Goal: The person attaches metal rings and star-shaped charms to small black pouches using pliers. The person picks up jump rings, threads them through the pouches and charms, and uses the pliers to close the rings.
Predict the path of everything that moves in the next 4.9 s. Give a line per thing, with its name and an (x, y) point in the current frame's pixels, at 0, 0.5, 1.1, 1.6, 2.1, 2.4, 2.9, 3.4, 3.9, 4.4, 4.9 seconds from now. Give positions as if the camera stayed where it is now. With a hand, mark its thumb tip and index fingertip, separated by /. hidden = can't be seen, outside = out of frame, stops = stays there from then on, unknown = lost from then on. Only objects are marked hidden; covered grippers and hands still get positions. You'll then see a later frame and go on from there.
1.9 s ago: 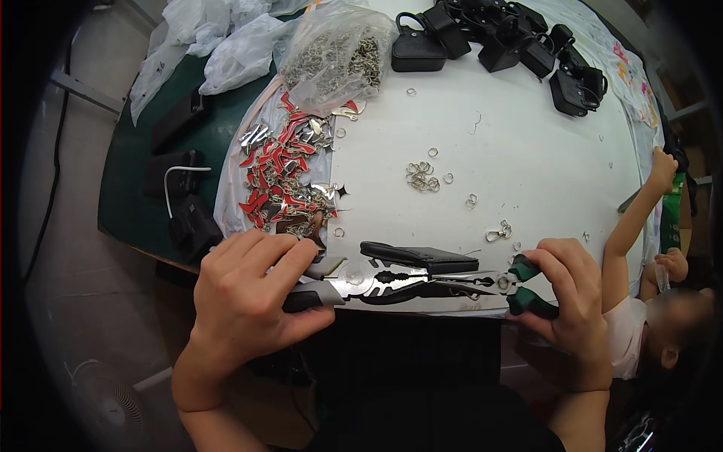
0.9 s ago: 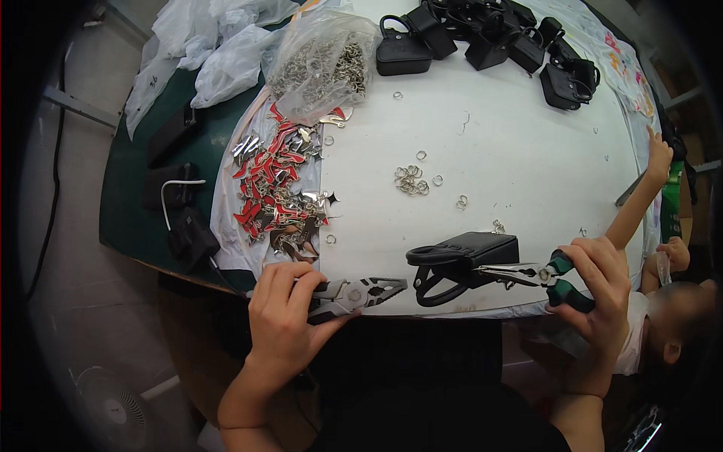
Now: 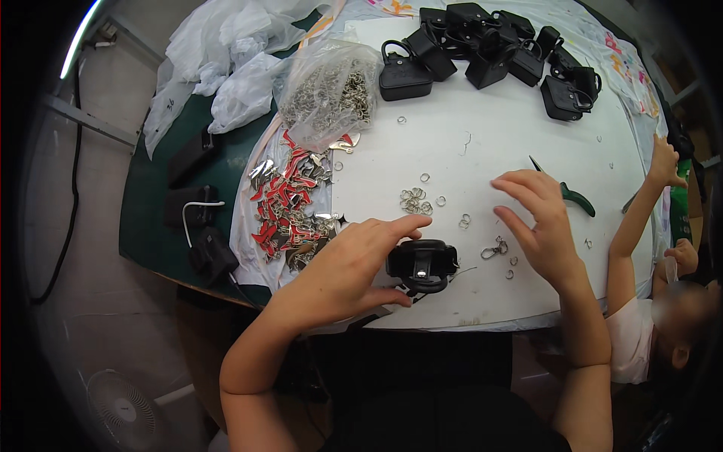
small black handbag-shaped pouch: (421, 264) (424, 263) (424, 263) (424, 263) (424, 263) (424, 263) (424, 263) (432, 266) (417, 289) (430, 298) (435, 296)
red high-heel and star charm: hidden hidden (404, 218) (412, 225) (417, 218) (423, 221) (428, 248) (467, 232) (469, 244) (471, 256) (473, 267)
small metal jump ring: (441, 201) (452, 196) (447, 220) (431, 224) (441, 210) (457, 191) (450, 227) (442, 259) (435, 281) hidden hidden
left hand: (405, 284)/(421, 223) (328, 179)/(325, 166) (387, 194)/(384, 189) (403, 214)/(397, 202) (395, 207)/(387, 198) (410, 223)/(396, 211) (404, 281)/(404, 269) (443, 298)/(422, 271) (396, 266)/(393, 234) (424, 284)/(414, 259) (426, 280)/(423, 259)
right hand: (502, 212)/(499, 186) (456, 200)/(457, 193) (449, 226)/(444, 216) (434, 227)/(429, 218) (445, 207)/(437, 203) (464, 188)/(450, 182) (463, 220)/(453, 212) (434, 246)/(436, 240) (447, 287)/(447, 276) (436, 272)/(431, 257) (439, 277)/(434, 261)

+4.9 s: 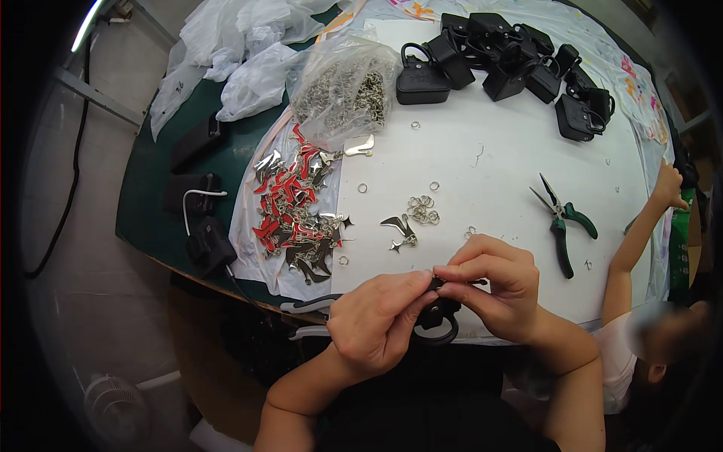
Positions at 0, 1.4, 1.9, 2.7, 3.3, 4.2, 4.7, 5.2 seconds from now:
grey-handled combination pliers: (316, 314) (316, 314) (330, 301) (363, 331) (366, 328) (330, 316) (326, 317) (334, 316)
green-handled needle-nose pliers: (563, 217) (563, 217) (563, 217) (563, 217) (563, 217) (516, 324) (498, 330) (506, 325)
small black handbag-shaped pouch: (435, 307) (434, 259) (427, 257) (440, 295) (443, 297) (409, 297) (399, 291) (412, 291)
red high-heel and star charm: (474, 281) hidden hidden hidden hidden (442, 316) (439, 313) (450, 311)
small metal jump ring: hidden (451, 284) (472, 310) (457, 334) (450, 336) (421, 327) (418, 327) (427, 323)
left hand: (428, 291)/(427, 270) (408, 321)/(384, 293) (330, 322)/(304, 319) (346, 355)/(314, 329) (341, 346)/(315, 324) (307, 322)/(301, 282) (305, 317)/(296, 282) (323, 321)/(310, 281)
right hand: (440, 289)/(437, 273) (455, 287)/(466, 276) (471, 308)/(488, 299) (467, 333)/(471, 325) (457, 335)/(462, 328) (508, 350)/(526, 286) (487, 362)/(506, 304) (495, 357)/(517, 296)

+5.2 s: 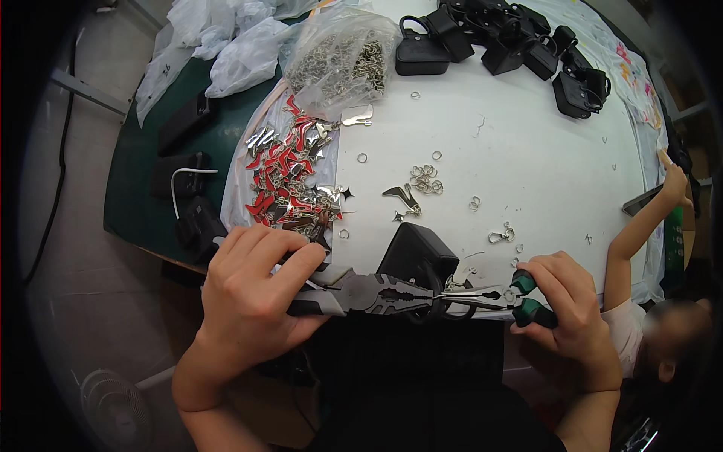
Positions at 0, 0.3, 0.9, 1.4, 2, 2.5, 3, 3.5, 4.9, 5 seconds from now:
grey-handled combination pliers: (339, 293) (349, 287) (366, 281) stops
green-handled needle-nose pliers: (516, 296) (557, 296) (564, 217) (562, 208) stops
small black handbag-shaped pouch: (419, 262) (461, 277) (455, 294) (440, 315) (226, 371) hidden hidden hidden hidden hidden
small black handbag-shaped pouch: (421, 54) (421, 54) (421, 54) (421, 54) (421, 54) (421, 54) (421, 54) (421, 54) (425, 67) (450, 89)
red high-heel and star charm: (461, 282) (502, 292) (444, 331) (421, 349) (253, 331) hidden hidden hidden hidden hidden
metal keychain clasp with chain: (500, 234) (500, 234) (500, 234) (500, 234) (500, 234) (500, 234) (510, 235) hidden (565, 177) (566, 185)
small metal jump ring: (437, 296) (485, 302) (450, 328) hidden hidden hidden hidden hidden hidden hidden
small metal jump ring: (436, 156) (436, 156) (436, 156) (436, 156) (436, 156) (442, 159) (529, 179) (530, 179) (569, 172) (571, 176)
left hand: (325, 299)/(311, 256) (359, 305)/(331, 270) (450, 359)/(467, 256) (428, 394)/(438, 261) (233, 409)/(234, 338) (297, 335)/(286, 293) (496, 241)/(496, 226) (479, 224)/(482, 218) (436, 70)/(417, 48) (438, 89)/(447, 60)
right hand: (505, 330)/(526, 266) (539, 332)/(565, 264) (554, 237)/(567, 205) (469, 290)/(457, 257) (487, 195)/(476, 184) (454, 161)/(446, 153) (526, 184)/(519, 173) (531, 181)/(523, 176) (561, 178)/(561, 178) (565, 180)/(561, 179)

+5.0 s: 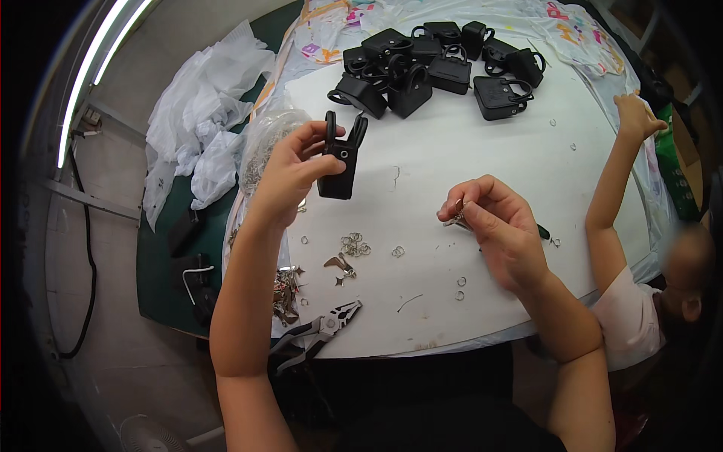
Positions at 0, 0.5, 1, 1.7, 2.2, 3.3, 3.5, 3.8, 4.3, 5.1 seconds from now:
grey-handled combination pliers: (314, 332) (314, 332) (314, 332) (314, 332) (315, 333) (329, 320) (331, 320) (333, 322) (308, 314) (300, 326)
green-handled needle-nose pliers: (531, 231) (531, 231) (531, 231) (531, 231) (531, 231) (531, 231) (531, 231) (531, 231) (504, 235) (441, 314)
small black handbag-shaped pouch: (340, 165) (389, 260) (391, 264) (408, 272) (399, 266) (386, 293) (387, 291) (385, 299) (371, 294) (354, 311)
metal keychain clasp with chain: (455, 218) hidden hidden hidden hidden hidden hidden hidden (376, 310) (353, 323)
small metal jump ring: (460, 206) (416, 271) (417, 267) (427, 253) (423, 257) (403, 303) (402, 303) (400, 310) (374, 302) (347, 320)
left hand: (337, 165)/(342, 132) (402, 284)/(393, 235) (403, 285)/(399, 245) (392, 327)/(359, 296) (332, 347)/(305, 330) (309, 349)/(292, 332) (312, 348)/(293, 333) (307, 348)/(292, 334) (292, 330)/(272, 314) (285, 337)/(274, 309)
right hand: (464, 209)/(463, 208) (422, 273)/(427, 266) (424, 268)/(424, 259) (438, 251)/(439, 246) (437, 254)/(437, 251) (413, 297)/(420, 292) (411, 300)/(420, 294) (411, 306)/(415, 295) (509, 262)/(516, 217) (467, 321)/(451, 278)

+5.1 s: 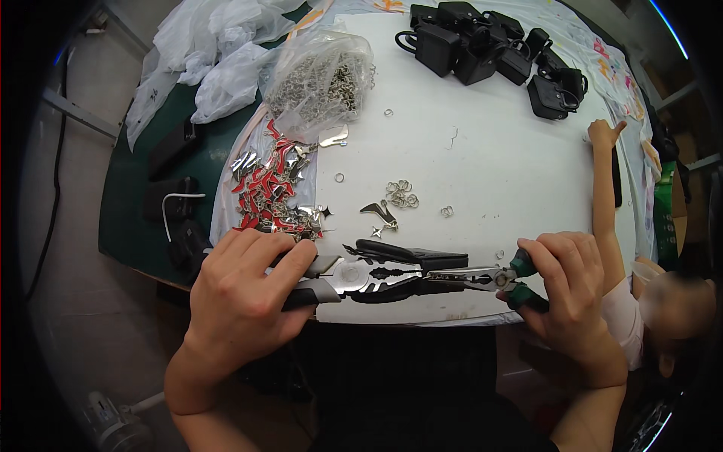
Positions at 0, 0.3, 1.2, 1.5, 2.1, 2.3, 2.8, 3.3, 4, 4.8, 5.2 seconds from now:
grey-handled combination pliers: (332, 279) (335, 285) (327, 295) (366, 298) (371, 294) stops
green-handled needle-nose pliers: (511, 279) (508, 288) (533, 293) (530, 288) (538, 195) stops
small black handbag-shaped pouch: (413, 267) (412, 276) (440, 294) (455, 299) (421, 260) (432, 262) stops
red high-heel and star charm: hidden hidden hidden hidden hidden hidden (315, 218) (315, 184) (440, 215) (436, 203) (462, 203)
metal keychain clasp with chain: (447, 277) (458, 285) (483, 304) (490, 309) hidden hidden hidden hidden hidden hidden hidden
small metal jump ring: hidden hidden hidden hidden (450, 210) (450, 209) (452, 202) (449, 201) (470, 215) (484, 195) (512, 197)
left hand: (305, 292)/(307, 253) (302, 298)/(306, 255) (322, 315)/(306, 272) (375, 315)/(358, 281) (410, 272)/(424, 224) (416, 277)/(434, 224) (323, 228)/(321, 208) (293, 175)/(296, 171) (440, 189)/(447, 190) (447, 212)/(438, 191) (455, 212)/(457, 191)
right hand: (513, 292)/(528, 243) (500, 304)/(521, 256) (527, 311)/(540, 268) (527, 306)/(533, 263) (508, 212)/(513, 182) (452, 221)/(450, 206) (456, 205)/(454, 199) (455, 207)/(448, 200) (457, 230)/(457, 217) (463, 211)/(464, 200) (480, 210)/(492, 201)

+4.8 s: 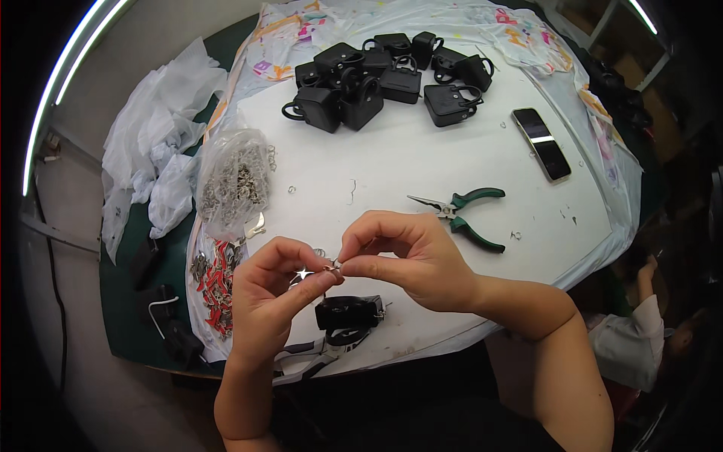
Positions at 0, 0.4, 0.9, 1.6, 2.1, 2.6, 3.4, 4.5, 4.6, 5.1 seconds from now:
small black handbag-shaped pouch: (349, 315) (349, 315) (349, 315) (349, 315) (347, 300) (333, 334) (337, 329) (351, 325) (350, 329) (306, 299)
red high-heel and star charm: (320, 275) (343, 267) (357, 260) (364, 293) (381, 299) (387, 304) hidden (369, 288) (368, 292) hidden
small metal jump ring: (337, 266) (362, 260) (380, 237) (382, 271) (319, 319) (316, 312) (312, 303) (326, 292) (325, 295) (312, 302)
left hand: (331, 279)/(320, 264) (346, 274)/(342, 255) (344, 281)/(341, 266) (346, 309)/(324, 290) (371, 325)/(342, 322) (328, 313)/(305, 300) (335, 310)/(329, 289) (356, 314)/(338, 291) (356, 318)/(338, 298) (334, 314)/(325, 302)
right hand: (349, 272)/(346, 263) (359, 269)/(364, 259) (377, 251)/(375, 247) (409, 261)/(407, 258) (372, 292)/(371, 287) (383, 299)/(385, 295) (350, 304)/(347, 299) (356, 303)/(349, 290) (357, 309)/(350, 296) (353, 311)/(351, 300)

